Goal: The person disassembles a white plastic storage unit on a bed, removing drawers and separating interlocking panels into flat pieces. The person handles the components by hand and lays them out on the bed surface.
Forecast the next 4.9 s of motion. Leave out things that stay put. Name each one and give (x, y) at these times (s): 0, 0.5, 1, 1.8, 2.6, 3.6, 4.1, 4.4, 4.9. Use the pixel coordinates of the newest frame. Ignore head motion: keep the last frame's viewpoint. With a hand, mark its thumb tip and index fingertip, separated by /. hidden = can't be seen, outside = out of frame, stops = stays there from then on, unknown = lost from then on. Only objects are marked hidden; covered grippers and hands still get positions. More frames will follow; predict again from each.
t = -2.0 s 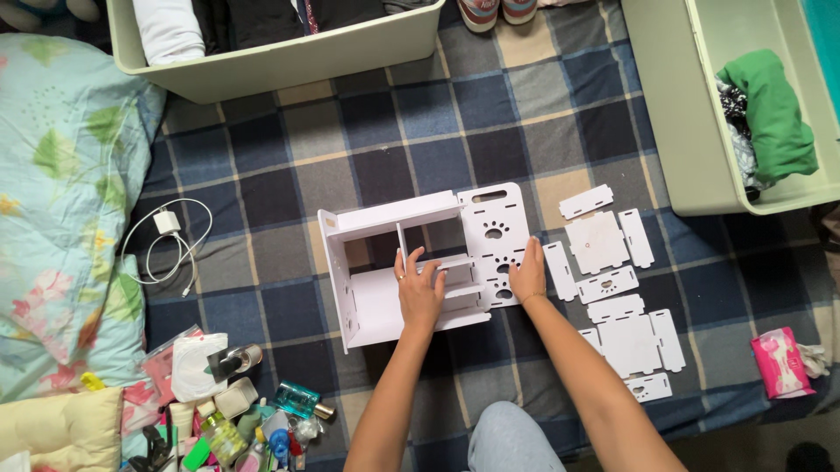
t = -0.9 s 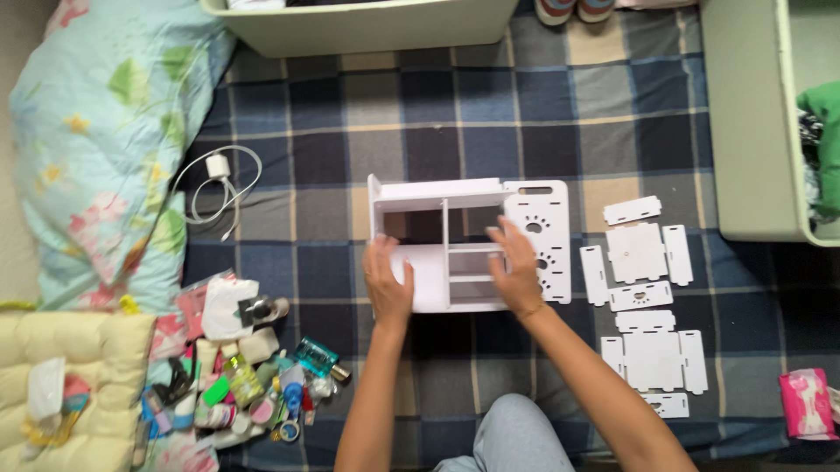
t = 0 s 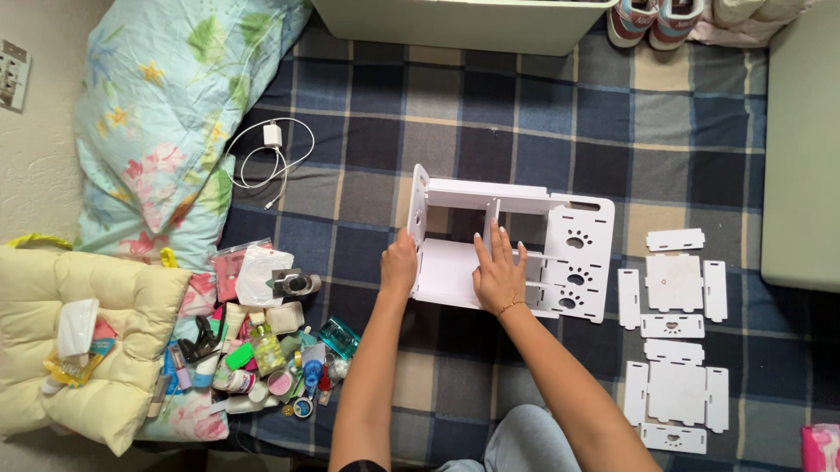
white paw-print side panel: (416, 226) (413, 227) (421, 225) (421, 221) (417, 223) (415, 228) (369, 209) (375, 232) (376, 242)
wide white slotted shelf panel: (492, 203) (492, 203) (492, 203) (490, 200) (488, 204) (492, 199) (523, 203) stops
long narrow white rail panel: (488, 189) (488, 189) (488, 189) (487, 187) (487, 190) (485, 187) (515, 190) stops
small square white shelf panel: (534, 254) (534, 254) (534, 254) (518, 253) (509, 257) (518, 257) stops
small square white shelf panel: (534, 285) (534, 285) (534, 285) (516, 283) (513, 289) (513, 284) (518, 290) stops
white slotted divider panel: (492, 239) (492, 239) (492, 239) (489, 251) (483, 254) (485, 248) (490, 261) stops
left hand: (413, 235)/(409, 235) (408, 234)/(405, 233) (415, 248)/(411, 238) (420, 247)/(410, 232) (412, 247)/(404, 231) (399, 274)/(402, 274) (364, 261)/(363, 250) (365, 281)/(366, 276) (367, 288)/(362, 279)
right hand: (481, 268)/(478, 236) (481, 268)/(479, 238) (479, 270)/(483, 232) (510, 202)/(493, 192) (506, 206)/(497, 196) (445, 303)/(445, 302) (442, 311)/(443, 307) (442, 304)/(439, 289) (458, 306)/(451, 292)

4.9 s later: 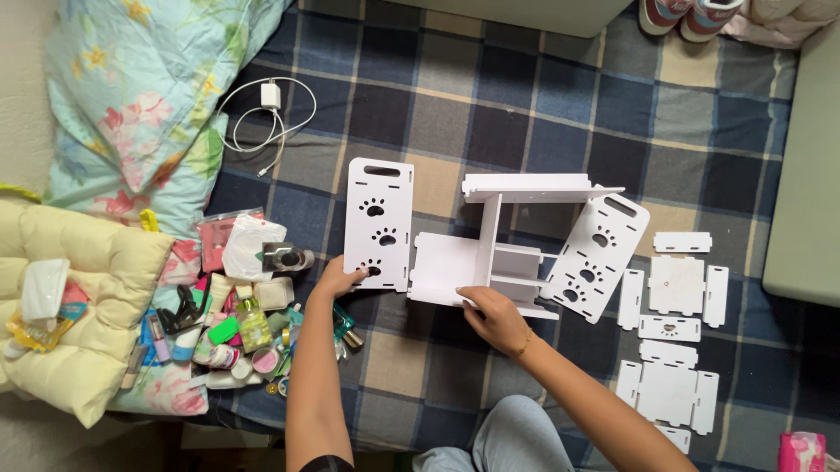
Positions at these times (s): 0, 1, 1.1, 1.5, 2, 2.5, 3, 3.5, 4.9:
wide white slotted shelf panel: (535, 197) (535, 197) (548, 202) (537, 191) (536, 193) (562, 203) (557, 229) (575, 225) (590, 240)
long narrow white rail panel: (526, 181) (526, 181) (544, 188) (534, 175) (533, 171) (567, 161) (562, 166) (580, 162) (511, 141)
white L-shaped storage unit base: (479, 275) (486, 291) stops
left hand: (366, 271)/(362, 262) (452, 218)/(451, 183) (476, 215)/(492, 182) (478, 181)/(490, 175) (473, 185)/(485, 177) (490, 220)/(500, 203) (564, 171)/(547, 168) (584, 170)/(565, 163) (566, 145)/(540, 115)
right hand: (466, 305)/(459, 291) (608, 243)/(653, 236) (586, 264)/(636, 252) (563, 267)/(614, 238) (578, 259)/(629, 237) (583, 218)/(569, 213) (577, 249)/(562, 246) (592, 251)/(578, 246) (621, 271)/(606, 259)

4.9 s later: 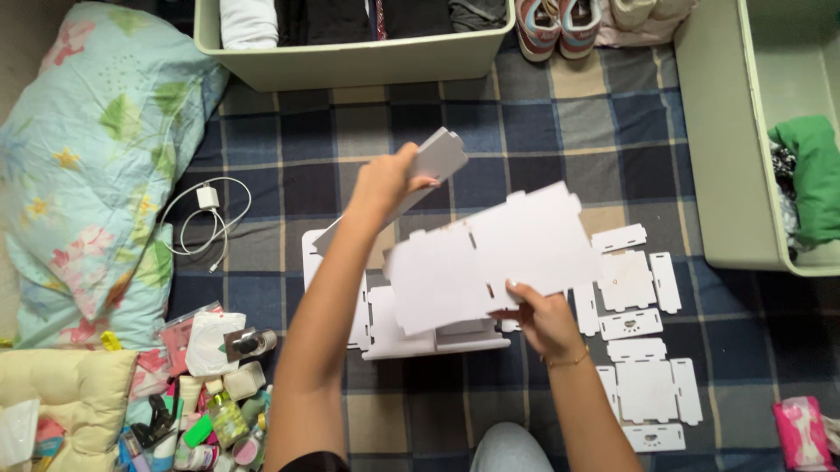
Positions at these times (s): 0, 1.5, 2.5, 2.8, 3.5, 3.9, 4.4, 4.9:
white paw-print side panel: (320, 282) (320, 282) (320, 282) (320, 282) (331, 267) (333, 263) (334, 267) (336, 270)
wide white slotted shelf panel: (488, 260) (447, 198) (440, 192) stops
long narrow white rail panel: (398, 187) (424, 150) stops
left hand: (438, 182)/(410, 162) (385, 219)/(367, 194) (405, 243)/(372, 212) (383, 243)/(353, 224) (363, 268)/(307, 245) (364, 263)/(310, 239) (364, 265)/(308, 247) (381, 291)/(350, 267)
right hand: (514, 284)/(503, 274) (472, 201)/(462, 205) (455, 214)/(449, 220) (450, 216)/(443, 222) (473, 216)/(474, 184) (496, 226)/(514, 193) (504, 261)/(521, 212) (518, 254)/(529, 231)

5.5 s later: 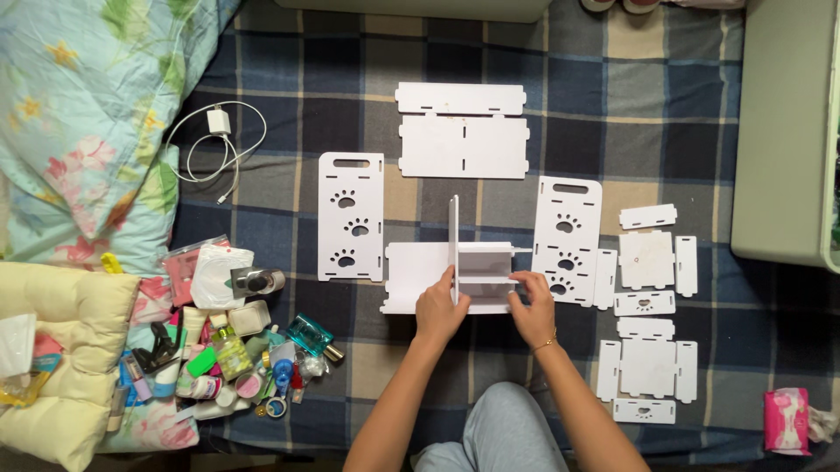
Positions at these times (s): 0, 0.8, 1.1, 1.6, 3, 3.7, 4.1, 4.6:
small square white shelf panel: (488, 249) (483, 250) (481, 251) (489, 250) (501, 260) (488, 253) (490, 251) (558, 231)
small square white shelf panel: (487, 279) (479, 283) (478, 283) (488, 281) (501, 292) (492, 284) (492, 284) (499, 281)
left hand: (462, 294)/(450, 266) (472, 293)/(450, 270) (457, 326)/(453, 310) (444, 319)/(449, 318) (450, 330)/(457, 321) (479, 319)/(476, 274) (481, 319)/(465, 273) (476, 316)/(460, 279)
right hand: (513, 293)/(512, 278) (488, 263)/(483, 255) (488, 260)/(479, 255) (521, 268)/(532, 247) (515, 297)/(512, 296) (490, 255)/(483, 250) (498, 256)/(490, 252) (586, 239)/(585, 227)

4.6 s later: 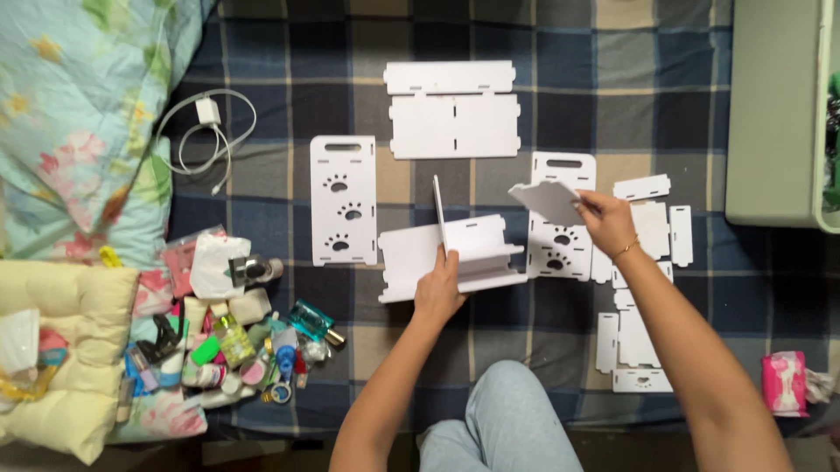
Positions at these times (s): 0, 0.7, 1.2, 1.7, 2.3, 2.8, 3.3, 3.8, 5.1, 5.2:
small square white shelf panel: (549, 202) (505, 181) (498, 176) (500, 180) (501, 187) stops
small square white shelf panel: (491, 254) (494, 264) (497, 260) (497, 260) (490, 266) (501, 248) (542, 249) (505, 257) (500, 252) (500, 252)
white slotted divider panel: (441, 226) (454, 231) (454, 226) (456, 227) (454, 225) (454, 232) (461, 244) (451, 297) stops
white L-shaped storage unit base: (448, 261) (455, 267) (454, 263) (454, 263) (454, 263) (454, 263) (454, 278) (448, 332) (447, 326) (446, 325)
left hand: (470, 291)/(452, 255) (464, 302)/(460, 265) (461, 298)/(459, 264) (462, 299)/(460, 263) (467, 299)/(464, 249) (465, 296)/(463, 241) (453, 304)/(464, 264) (444, 358)/(455, 316) (439, 354)/(449, 349) (442, 355)/(453, 351)
right hand: (577, 208)/(576, 196) (514, 164)/(501, 160) (506, 158)/(499, 145) (492, 219)/(488, 172) (494, 275)/(481, 258) (527, 249)/(516, 238) (555, 249)/(556, 242) (499, 243)/(501, 236) (446, 326)/(453, 328) (446, 327)/(454, 332)

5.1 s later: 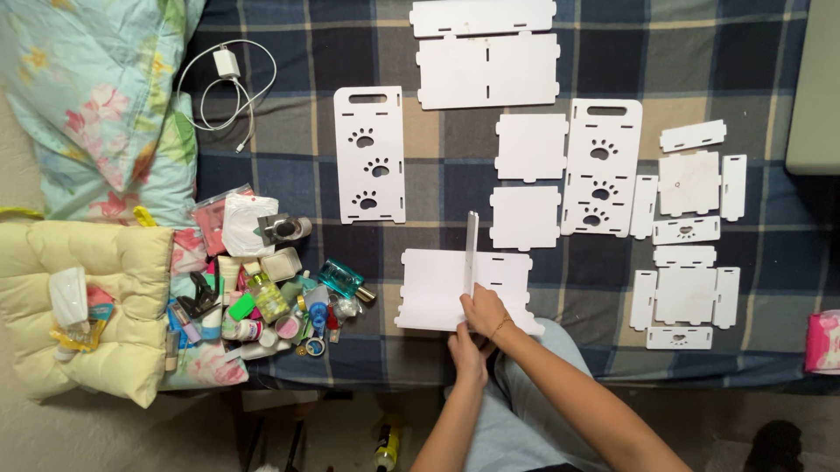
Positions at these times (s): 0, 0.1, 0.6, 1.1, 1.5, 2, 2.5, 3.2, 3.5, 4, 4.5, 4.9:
white slotted divider panel: (470, 262) (470, 262) (473, 271) (481, 268) (488, 269) (484, 272) (481, 268) (472, 219) (452, 188) (445, 182) stops
white L-shaped storage unit base: (467, 294) (466, 293) (467, 300) (464, 305) (471, 302) (472, 302) (472, 299) (471, 298) (476, 303) (479, 306) (469, 301) (477, 305)
left hand: (460, 322)/(469, 317) (463, 323)/(473, 319) (463, 333)/(476, 331) (462, 341)/(473, 334) (473, 336)/(480, 328) (472, 335)/(476, 330) (458, 296)/(459, 266) (464, 298)/(467, 278) (463, 302)/(468, 275) (472, 312)/(471, 275) (465, 348)/(452, 345) (471, 340)/(474, 333)
right hand: (467, 294)/(474, 297) (467, 294)/(475, 301) (469, 303)/(475, 309) (482, 288)/(488, 298) (485, 305)/(486, 306) (480, 310)/(482, 310) (480, 302)/(483, 308) (480, 255)/(485, 258) (464, 215)/(469, 220) (474, 228)/(478, 216) (482, 314)/(473, 281) (515, 297)/(538, 273)

